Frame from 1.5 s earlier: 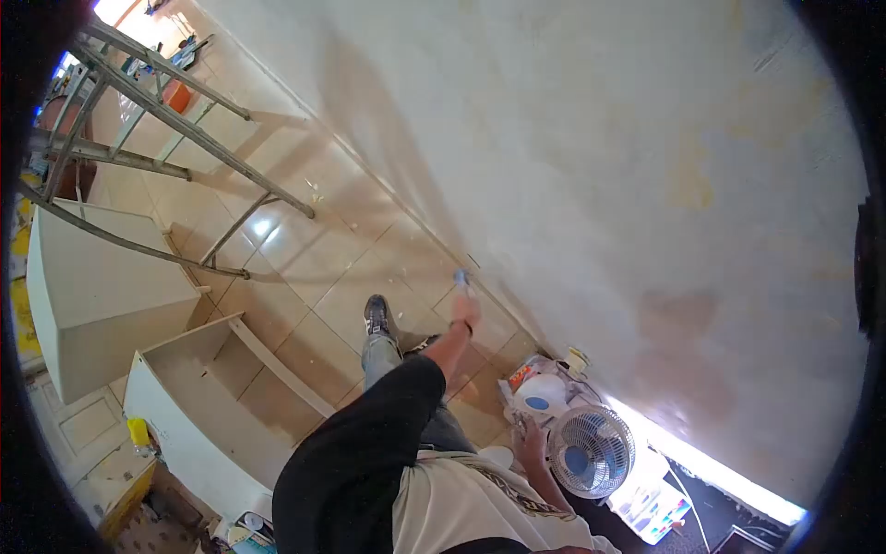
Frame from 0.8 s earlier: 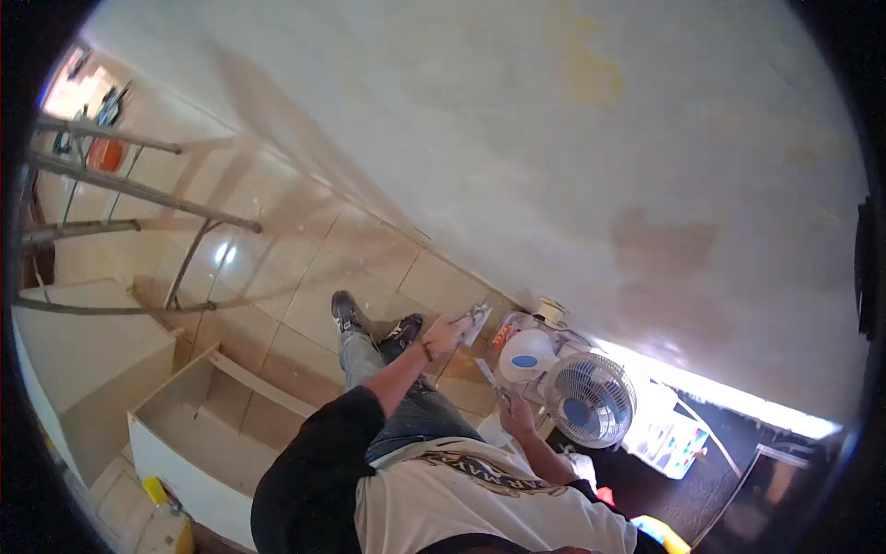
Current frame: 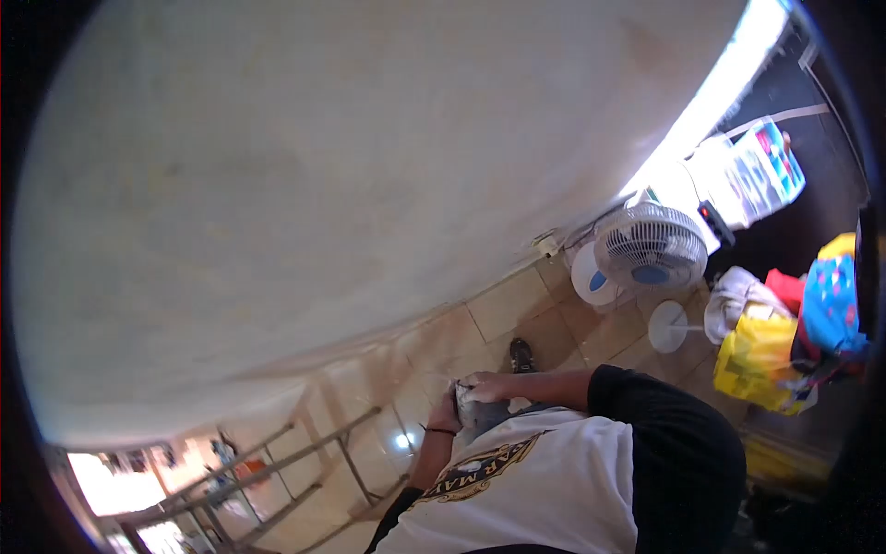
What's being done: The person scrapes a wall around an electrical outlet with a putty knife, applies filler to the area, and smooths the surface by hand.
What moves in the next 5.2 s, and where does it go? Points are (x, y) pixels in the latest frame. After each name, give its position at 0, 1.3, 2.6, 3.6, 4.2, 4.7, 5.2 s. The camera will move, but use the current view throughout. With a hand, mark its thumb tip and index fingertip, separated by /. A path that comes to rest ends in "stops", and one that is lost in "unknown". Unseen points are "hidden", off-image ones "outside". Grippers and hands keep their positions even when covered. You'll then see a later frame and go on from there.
metal putty knife with white handle: hidden (318, 403) (417, 357) (510, 287) (512, 271) (518, 265) (516, 261)
crumpled dusty sandpaper: (468, 404) (515, 222) (416, 392) (468, 321) (454, 296) stops
left hand: (461, 384)/(472, 382) (325, 421)/(320, 425) (416, 375)/(418, 377) (475, 327)/(475, 315) (462, 295)/(456, 284) stops
right hand: (463, 399)/(459, 395) (496, 243)/(508, 228) (427, 383)/(424, 382) (506, 310)/(513, 300) (509, 282)/(515, 273) (515, 272)/(523, 263) (513, 271)/(520, 261)

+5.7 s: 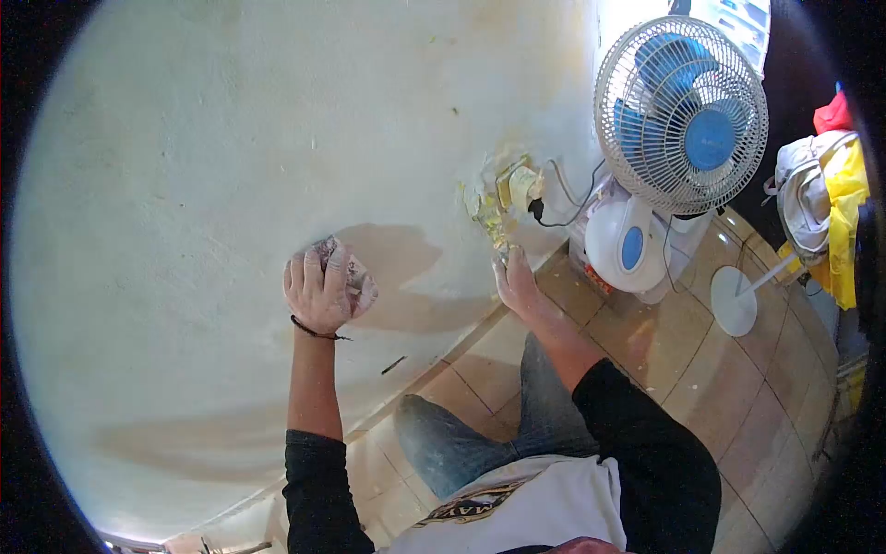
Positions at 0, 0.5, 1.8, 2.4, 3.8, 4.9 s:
metal putty knife with white handle: (500, 238) (503, 234) (496, 232) (487, 221) (511, 157) (533, 243)
right hand: (493, 260)/(505, 239) (499, 255)/(511, 236) (484, 246)/(500, 220) (472, 237)/(490, 213) (532, 131)/(516, 136) (527, 267)/(536, 245)

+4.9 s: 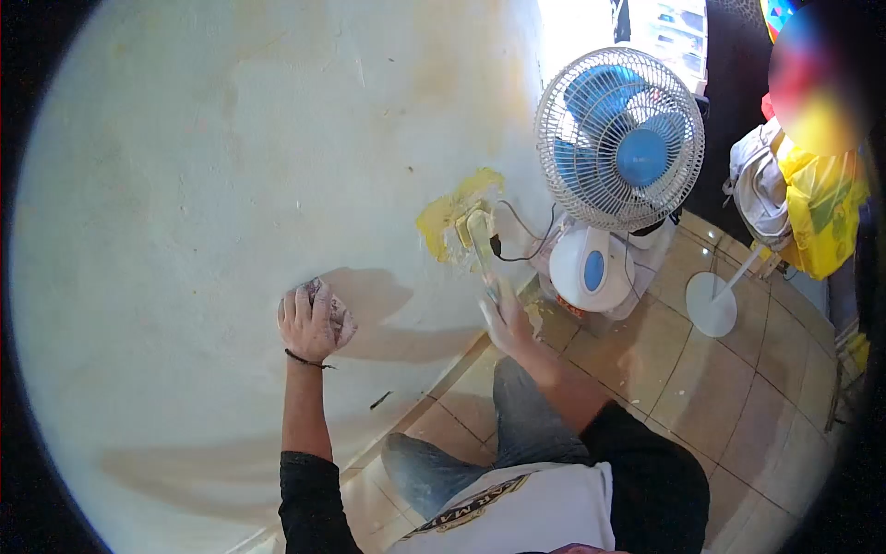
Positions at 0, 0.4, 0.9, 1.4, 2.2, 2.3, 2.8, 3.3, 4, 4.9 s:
metal putty knife with white handle: (487, 274) (481, 279) (456, 233) (457, 196) (456, 161) (462, 164) (525, 275) (526, 273) (508, 242) (512, 243)
right hand: (483, 295)/(490, 276) (479, 300)/(487, 283) (452, 245)/(459, 234) (447, 194)/(446, 200) (468, 149)/(461, 152) (476, 152)/(470, 152) (532, 261)/(527, 259) (521, 277)/(527, 271) (508, 252)/(513, 241) (509, 247)/(516, 234)

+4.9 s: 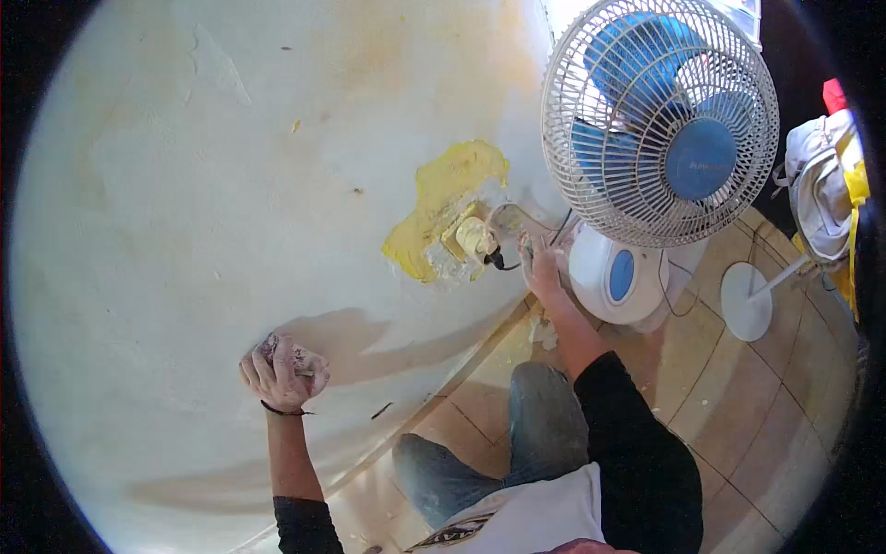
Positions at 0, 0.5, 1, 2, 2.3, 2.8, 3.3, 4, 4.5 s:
metal putty knife with white handle: (523, 240) (516, 233) (520, 208) (536, 169) (531, 161) (514, 156) (501, 171) (420, 199) (417, 175)
right hand: (519, 244)/(528, 228) (511, 234)/(522, 212) (515, 225)/(524, 211) (537, 189)/(543, 175) (535, 176)/(538, 164) (515, 174)/(520, 158) (519, 187)/(514, 164) (463, 179)/(438, 162) (446, 149)/(420, 138)

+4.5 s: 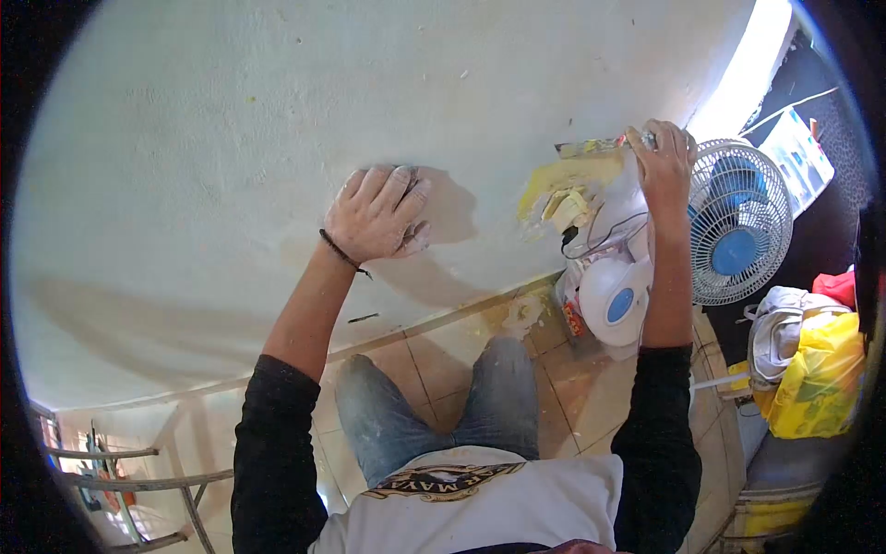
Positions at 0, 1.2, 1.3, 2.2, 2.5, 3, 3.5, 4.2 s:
metal putty knife with white handle: (606, 145) (533, 207) (540, 202) (537, 190) (533, 204) (537, 210) (572, 175) (576, 156)
right hand: (639, 148)/(631, 130) (558, 203)/(548, 194) (572, 197)/(562, 186) (553, 194)/(546, 185) (542, 210)/(537, 199) (546, 222)/(537, 210) (599, 182)/(581, 164) (589, 164)/(580, 157)

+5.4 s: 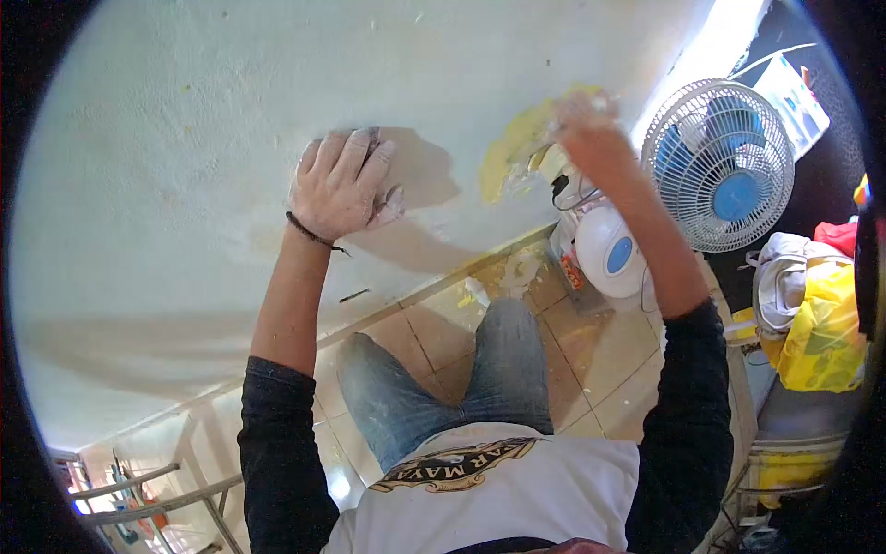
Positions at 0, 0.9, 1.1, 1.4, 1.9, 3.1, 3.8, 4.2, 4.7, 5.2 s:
metal putty knife with white handle: (551, 136) (502, 260) (472, 234) (484, 218) (487, 202) (508, 207) (535, 204) (528, 201) (536, 242) (563, 197)
right hand: (563, 140)/(556, 134) (495, 263)/(489, 266) (466, 237)/(455, 240) (473, 221)/(463, 226) (479, 207)/(471, 205) (509, 207)/(511, 212) (534, 203)/(537, 205) (528, 199)/(531, 201) (533, 256)/(537, 254) (558, 207)/(570, 202)

